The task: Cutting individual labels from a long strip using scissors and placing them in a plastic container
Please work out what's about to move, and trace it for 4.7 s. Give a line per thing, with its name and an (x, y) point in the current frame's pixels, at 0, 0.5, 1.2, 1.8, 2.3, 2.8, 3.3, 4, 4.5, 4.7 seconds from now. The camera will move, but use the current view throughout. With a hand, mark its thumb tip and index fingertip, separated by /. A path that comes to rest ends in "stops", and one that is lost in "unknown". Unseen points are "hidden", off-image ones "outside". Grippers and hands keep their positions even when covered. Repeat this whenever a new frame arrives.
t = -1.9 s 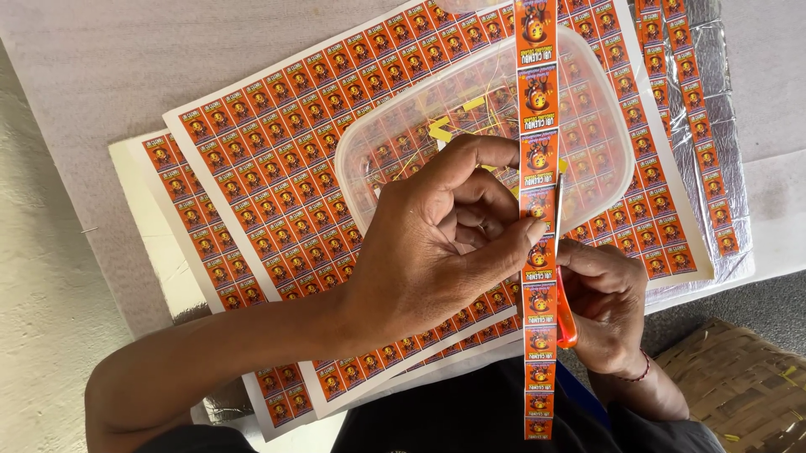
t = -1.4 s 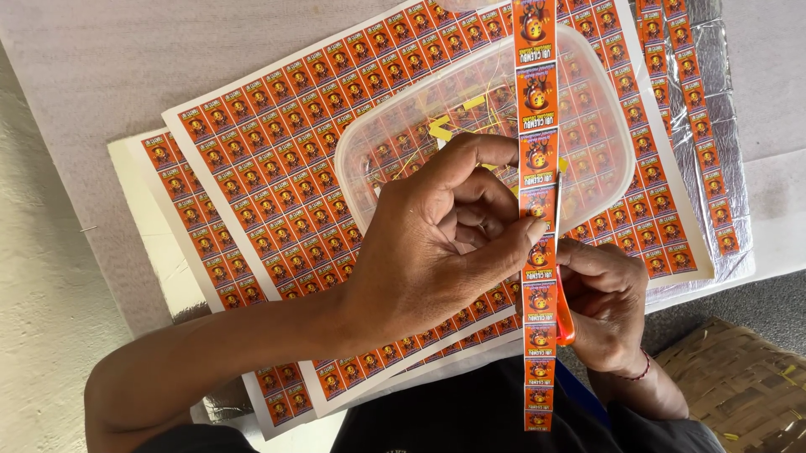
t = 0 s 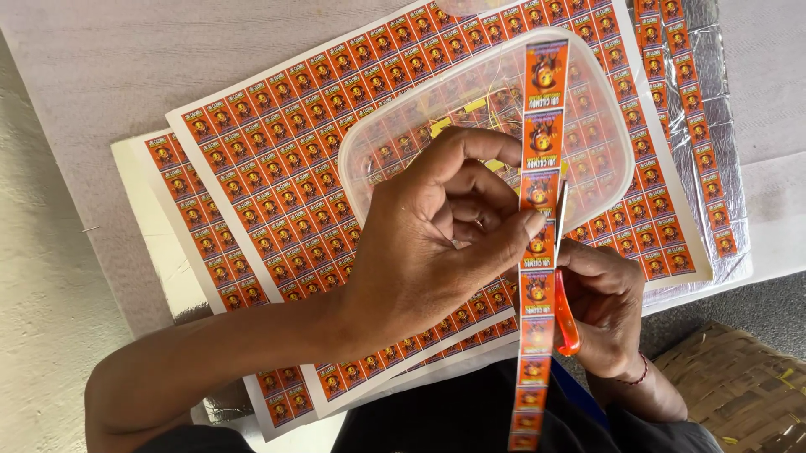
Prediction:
long strip of orange labels: (538, 249) (545, 263) (543, 259) (542, 256) (540, 255) (540, 255) (537, 259) (542, 292) (537, 288) (542, 298)
right hand: (528, 306)/(518, 276) (550, 321)/(521, 270) (532, 306)/(519, 264) (531, 303)/(515, 259) (530, 297)/(521, 265) (520, 297)/(520, 269) (521, 295)/(517, 275) (528, 305)/(521, 281) (529, 314)/(519, 285) (534, 316)/(519, 281)

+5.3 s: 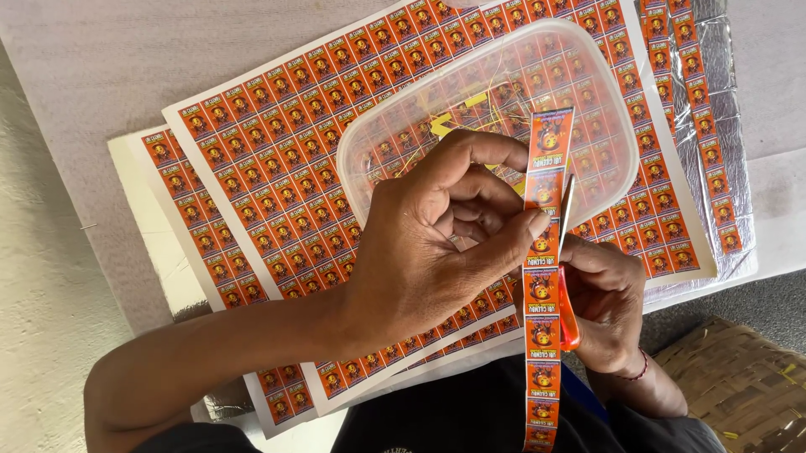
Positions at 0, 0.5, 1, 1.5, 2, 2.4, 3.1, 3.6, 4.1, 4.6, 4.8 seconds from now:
long strip of orange labels: (542, 296) (540, 293) (539, 292) (540, 293) (540, 294) (546, 293) (544, 323) stops
red-handled scissors: (562, 271) (560, 272) (559, 271) (558, 271) (559, 271) (564, 295) (561, 277) (565, 275) stops

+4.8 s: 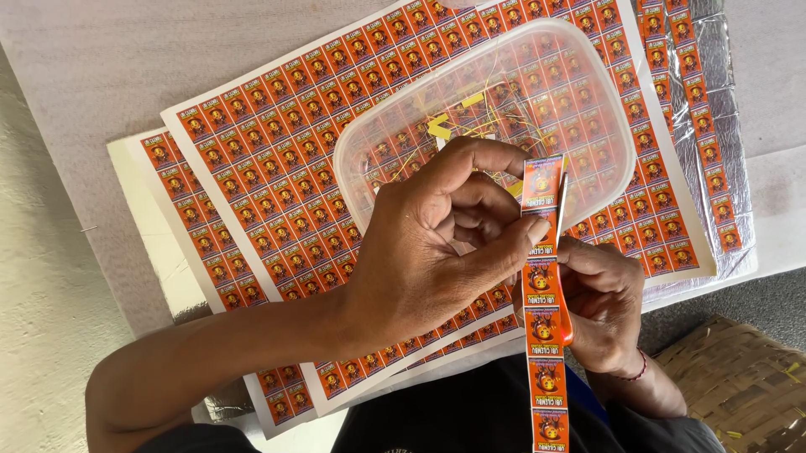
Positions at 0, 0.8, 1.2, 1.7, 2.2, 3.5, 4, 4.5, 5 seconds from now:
long strip of orange labels: (543, 325) (542, 325) (542, 325) (543, 334) (541, 334) (468, 181) (449, 79) (497, 59) (526, 275)
red-handled scissors: (560, 269) (560, 272) (560, 272) (568, 262) (567, 261) (592, 241) (660, 168) (781, 39) (711, 35)
left hand: (546, 231)/(532, 181) (547, 229)/(533, 179) (546, 226)/(533, 176) (555, 246)/(544, 196) (556, 247)/(540, 198) (383, 46)/(339, 5) outside (297, 34)/outside (375, 427)/(369, 406)
right hand: (524, 297)/(520, 282) (519, 295)/(519, 276) (516, 299)/(519, 278) (535, 293)/(527, 266) (525, 292)/(525, 271) (581, 293)/(584, 280) (604, 234)/(609, 172) (720, 80)/(708, 78) (687, 92)/(648, 75)

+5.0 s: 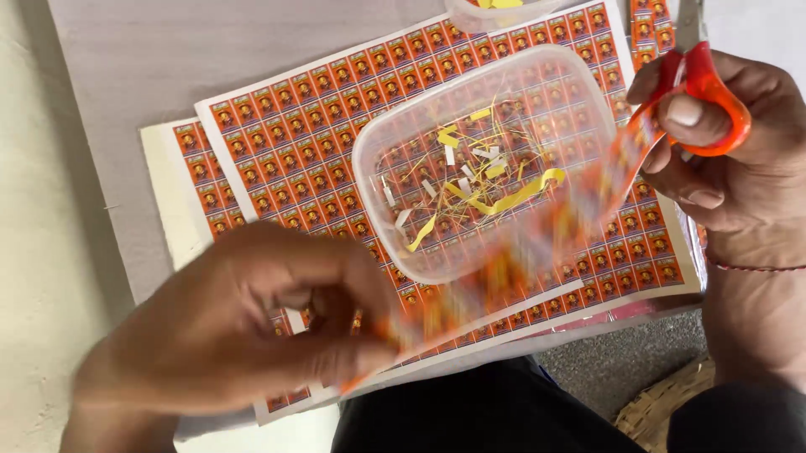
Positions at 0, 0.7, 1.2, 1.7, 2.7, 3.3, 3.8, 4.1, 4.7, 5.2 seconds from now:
long strip of orange labels: (523, 258) (490, 43) (447, 39) (491, 77) (525, 97) (526, 100) stops
red-handled scissors: (691, 63) (784, 128) (714, 178) (561, 288) (554, 275) stops
left hand: (384, 369)/(378, 356) (498, 123)/(487, 81) (495, 148)/(481, 90) (535, 204)/(533, 130) (536, 214)/(533, 158) (536, 214)/(530, 155) (536, 213)/(531, 158) (537, 216)/(533, 151) stops
right hand: (670, 110)/(638, 95) (756, 149)/(731, 145) (674, 232)/(658, 194) (544, 336)/(522, 284) (531, 318)/(520, 269) (537, 323)/(522, 272) (538, 321)/(519, 271) (538, 320)/(518, 273) (529, 316)/(522, 280) (523, 313)/(518, 281)

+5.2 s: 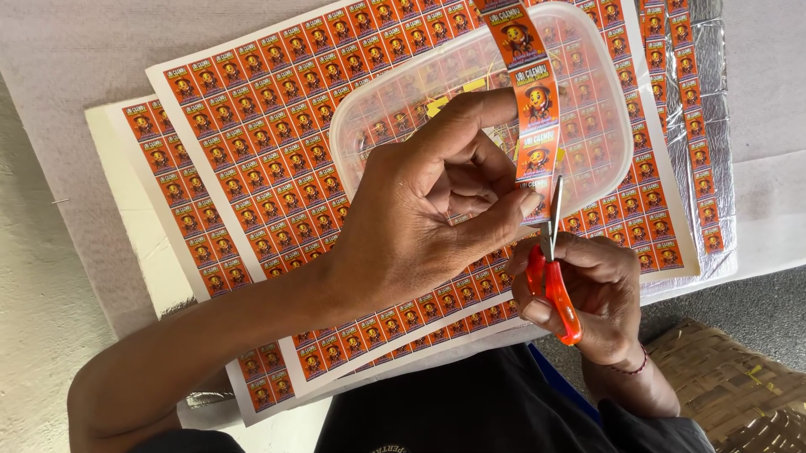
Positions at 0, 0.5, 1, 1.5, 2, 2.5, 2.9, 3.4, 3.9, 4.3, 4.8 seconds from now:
long strip of orange labels: (529, 69) (526, 71) (524, 71) (524, 72) (525, 72) (511, 83) (527, 91) (534, 99) stops
red-handled scissors: (550, 260) (549, 260) (548, 259) (546, 258) (545, 257) (537, 273) (543, 275) (547, 275) (546, 273) stops
left hand: (539, 203)/(531, 120) (538, 204)/(531, 118) (538, 205)/(526, 120) (537, 208)/(523, 120) (537, 208)/(528, 119) (527, 173)/(522, 146) (540, 205)/(522, 149) (540, 212)/(523, 162) stops
right hand: (521, 306)/(514, 270) (522, 306)/(517, 276) (519, 305)/(515, 276) (513, 299)/(514, 279) (510, 300)/(512, 277) (503, 311)/(511, 292) (516, 317)/(505, 282) (515, 313)/(505, 280) stops

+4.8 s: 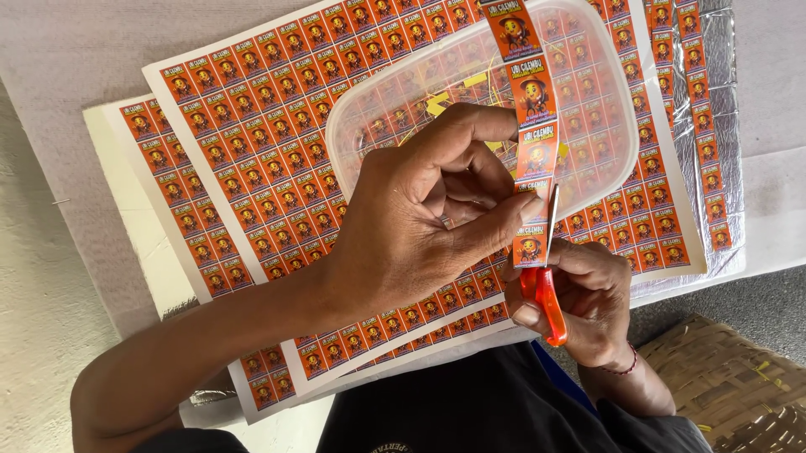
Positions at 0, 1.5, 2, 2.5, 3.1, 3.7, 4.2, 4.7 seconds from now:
long strip of orange labels: (533, 94) (530, 94) (513, 100) (537, 114) stops
left hand: (540, 206)/(524, 153) (538, 216)/(528, 142) (526, 188)/(503, 135) (542, 211)/(524, 165) (539, 209)/(525, 159) stops
right hand: (514, 311)/(507, 277) (505, 306)/(508, 286) (501, 312)/(511, 295) (514, 309)/(511, 287) (516, 311)/(512, 272) stops

